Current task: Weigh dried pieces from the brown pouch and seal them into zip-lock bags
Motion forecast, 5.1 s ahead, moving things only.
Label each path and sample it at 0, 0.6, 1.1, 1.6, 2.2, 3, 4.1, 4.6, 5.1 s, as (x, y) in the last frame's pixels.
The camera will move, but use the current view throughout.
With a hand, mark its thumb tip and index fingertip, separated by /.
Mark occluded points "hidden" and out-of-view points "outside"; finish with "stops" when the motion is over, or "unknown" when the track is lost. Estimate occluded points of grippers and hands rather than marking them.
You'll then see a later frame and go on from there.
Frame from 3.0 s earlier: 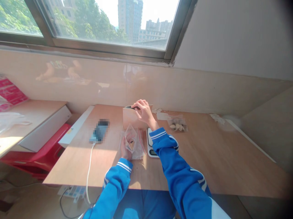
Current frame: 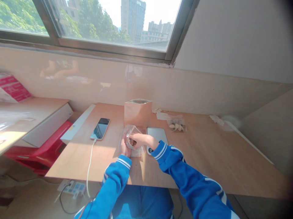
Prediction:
clear zip-lock bag: (133, 139) (133, 139) (131, 138) (132, 138) (132, 138) (132, 139) (143, 137) (146, 137) (127, 142)
handful of dried pieces: (133, 143) (133, 143) (140, 115) (143, 102) (143, 101) hidden hidden hidden hidden
left hand: (126, 134)/(130, 130) (126, 133)/(131, 130) (126, 134)/(127, 130) (124, 133)/(128, 131) (125, 133)/(128, 131) (126, 134)/(128, 131) (134, 133)/(134, 131) (126, 134)/(126, 136) (115, 137)/(111, 137)
right hand: (135, 148)/(129, 141) (134, 146)/(132, 146) (137, 117)/(138, 115) (140, 102)/(138, 101) (140, 100)/(140, 98) (140, 103)/(138, 100) (142, 144)/(141, 143) (149, 139)/(144, 139) (131, 145)/(134, 139)

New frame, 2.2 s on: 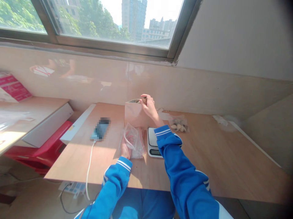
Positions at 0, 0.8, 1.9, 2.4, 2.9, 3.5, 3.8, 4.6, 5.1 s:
clear zip-lock bag: (133, 140) (133, 141) (147, 141) (150, 141) (129, 144) (136, 145) stops
clear zip-lock bag: (179, 125) (179, 125) (179, 125) (179, 125) (179, 125) (179, 125) (179, 125) (167, 155) (145, 138)
left hand: (125, 134)/(129, 132) (126, 134)/(129, 132) (135, 134)/(135, 132) (126, 136)/(127, 137) (115, 138)/(111, 138) (124, 135)/(121, 127) (135, 149)/(137, 145) (155, 155)/(155, 155) (154, 154)/(152, 149)
right hand: (141, 100)/(141, 98) (141, 102)/(139, 99) (142, 145)/(142, 145) (150, 140)/(145, 140) (132, 146)/(134, 140) (159, 143)/(157, 138) (172, 129)/(176, 126) (178, 145)/(176, 141) (151, 148)/(152, 146)

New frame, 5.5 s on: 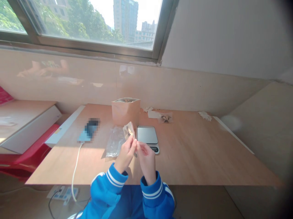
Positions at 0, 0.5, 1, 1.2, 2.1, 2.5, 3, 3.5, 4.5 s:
clear zip-lock bag: (130, 134) (132, 135) (133, 134) (131, 134) (130, 127) (126, 129) (121, 131) (117, 133) (121, 133)
handful of dried pieces: hidden hidden hidden hidden (129, 125) (127, 129) (123, 130) (121, 133) (119, 102)
left hand: (136, 141)/(134, 147) (137, 140)/(136, 146) (135, 139)/(137, 144) (134, 140)/(133, 145) (124, 127)/(134, 127) unknown
right hand: (137, 143)/(134, 144) (140, 143)/(135, 145) (137, 143)/(135, 148) (141, 141)/(142, 144) (141, 124)/(141, 125) (125, 129)/(127, 124) (121, 134)/(123, 128) (119, 136)/(119, 130) (112, 102)/(114, 103)

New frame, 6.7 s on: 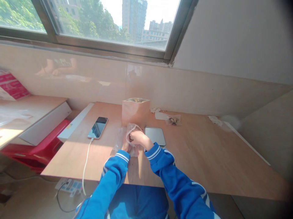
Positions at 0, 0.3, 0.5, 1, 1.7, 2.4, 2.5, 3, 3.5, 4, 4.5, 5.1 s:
clear zip-lock bag: (133, 134) (134, 134) (133, 134) (132, 134) (129, 133) (149, 142) (152, 141) (139, 140) (121, 147) stops
clear zip-lock bag: (173, 120) (173, 120) (173, 120) (173, 120) (173, 120) (173, 120) (173, 120) (173, 120) (173, 120) (173, 124) (156, 146) (138, 134)
handful of dried pieces: (131, 137) (133, 139) (136, 136) (142, 117) hidden hidden hidden hidden hidden hidden hidden hidden
right hand: (132, 141)/(131, 140) (134, 142)/(132, 143) (134, 139)/(132, 139) (140, 119)/(139, 116) (138, 102)/(133, 100) (159, 134)/(154, 136) (160, 135)/(158, 135) (141, 139)/(142, 141) (170, 126)/(169, 124) (176, 128)/(175, 128) (164, 138)/(166, 134) (143, 143)/(140, 142)

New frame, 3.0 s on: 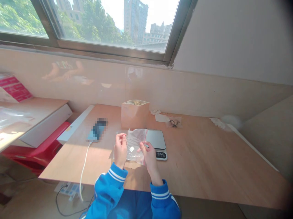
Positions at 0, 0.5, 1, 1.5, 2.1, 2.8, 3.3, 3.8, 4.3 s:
clear zip-lock bag: (136, 145) (117, 152) (117, 152) (117, 152) (117, 152) (117, 152) (117, 152) (117, 152) hidden
clear zip-lock bag: (174, 122) (174, 122) (174, 127) (154, 151) (136, 139) (147, 151) (139, 143) (132, 142) (133, 141)
handful of dried pieces: hidden hidden hidden hidden hidden (143, 148) (137, 146) (130, 139) (133, 138)
left hand: (125, 136)/(125, 136) (121, 139)/(121, 135) (129, 143)/(131, 140) (149, 150)/(148, 151) (140, 146)/(139, 149) (137, 145)/(133, 152) (131, 137)/(140, 137) (125, 134)/(130, 129) (125, 133)/(129, 133)
right hand: (140, 142)/(141, 144) (170, 129)/(170, 127) (176, 131)/(175, 131) (163, 142)/(165, 138) (141, 147)/(139, 146) (158, 144)/(159, 147) (148, 138)/(152, 136) (137, 137)/(136, 135) (132, 141)/(132, 136)

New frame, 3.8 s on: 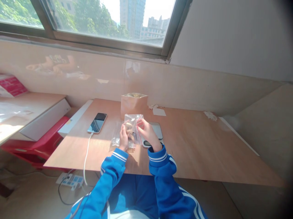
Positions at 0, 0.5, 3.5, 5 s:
right hand: (137, 127)/(136, 125) (131, 131)/(132, 126) (142, 100)/(140, 95) (161, 147)/(156, 145)

